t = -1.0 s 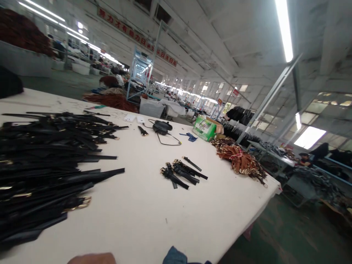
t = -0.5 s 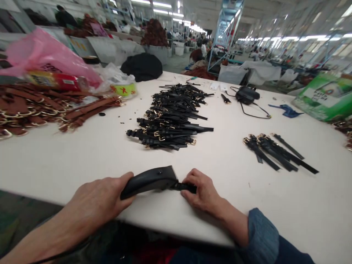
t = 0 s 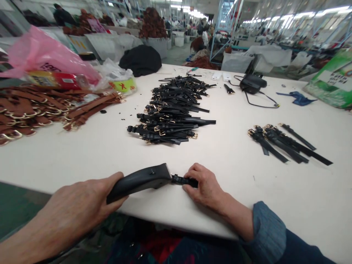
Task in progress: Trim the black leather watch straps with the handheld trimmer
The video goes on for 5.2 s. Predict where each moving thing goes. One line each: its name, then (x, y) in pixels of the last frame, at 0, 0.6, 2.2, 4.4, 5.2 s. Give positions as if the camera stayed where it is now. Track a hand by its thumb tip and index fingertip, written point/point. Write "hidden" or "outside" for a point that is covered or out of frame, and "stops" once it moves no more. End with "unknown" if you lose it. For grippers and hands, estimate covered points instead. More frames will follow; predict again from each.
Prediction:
black handheld electric trimmer: (149, 177) (146, 179) (150, 186) (154, 187) (144, 178)
black leather strap with gold buckle: (187, 181) (196, 183) (195, 183) (191, 182) (189, 179)
right hand: (187, 186)/(183, 182) (180, 182)/(180, 185) (184, 173)/(184, 176) (194, 181)/(188, 180) (188, 184)/(186, 180)

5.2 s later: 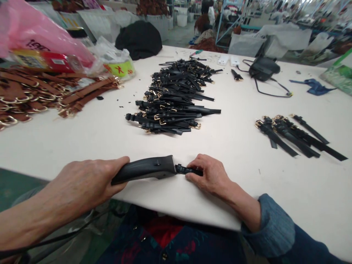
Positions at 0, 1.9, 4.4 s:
black handheld electric trimmer: (145, 169) (150, 185) hidden
black leather strap with gold buckle: (191, 171) (195, 180) hidden
left hand: (120, 178)/(121, 171) (134, 198)/(127, 192) unknown
right hand: (190, 176)/(188, 172) (194, 186)/(194, 181) unknown

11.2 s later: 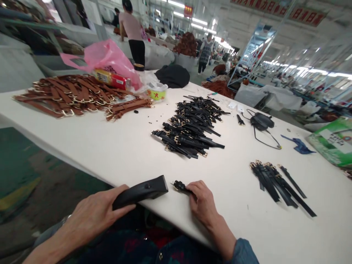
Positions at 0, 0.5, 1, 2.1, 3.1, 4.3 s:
black handheld electric trimmer: (141, 191) (142, 190) (136, 190) (157, 188) (154, 183) (161, 180)
black leather strap with gold buckle: (187, 190) (186, 192) (186, 188) (195, 197) (193, 194) (197, 196)
left hand: (131, 204)/(128, 199) (132, 203)/(127, 199) (127, 202)/(120, 201) (147, 198)/(140, 195) (144, 194)/(140, 189) (150, 189)/(147, 182)
right hand: (192, 194)/(184, 188) (177, 193)/(175, 186) (174, 185)/(174, 184) (181, 195)/(181, 189) (188, 197)/(185, 190) (186, 190)/(184, 192)

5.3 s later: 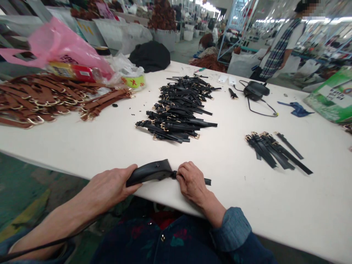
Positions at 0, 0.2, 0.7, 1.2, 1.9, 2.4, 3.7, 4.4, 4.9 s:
black handheld electric trimmer: (150, 172) (150, 171) (147, 174) (152, 172) (155, 167) (155, 166) (150, 171) (148, 170) (154, 163)
left hand: (140, 182)/(134, 178) (140, 182)/(134, 178) (136, 185)/(133, 180) (141, 180)/(139, 174) (143, 175)/(144, 168) (143, 173)/(143, 167) (138, 179)/(135, 173) (135, 180)/(130, 176) (144, 172)/(140, 166)
right hand: (178, 176)/(177, 179) (178, 175)/(178, 178) (179, 168)/(177, 171) (178, 165)/(178, 167) (180, 164)/(179, 165) (182, 168)/(179, 164) (177, 179)/(177, 175) stops

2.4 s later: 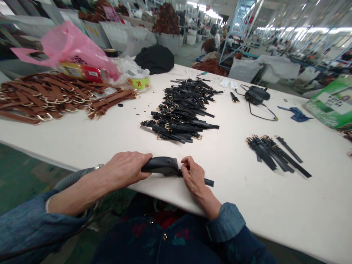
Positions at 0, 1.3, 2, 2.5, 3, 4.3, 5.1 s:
black handheld electric trimmer: (159, 165) (154, 169) (152, 169) (157, 162) (152, 174) (144, 174) (147, 180)
left hand: (148, 171)/(148, 165) (143, 177)/(140, 171) (140, 178)/(135, 173) (149, 171)/(144, 164) (142, 180)/(138, 176) (133, 183)/(129, 179) (135, 190)/(130, 186)
right hand: (185, 168)/(181, 164) (180, 178)/(180, 174) (180, 176)/(179, 174) (180, 177)/(178, 173) (180, 177)/(179, 174) (176, 173)/(174, 174) (174, 182)/(174, 183)

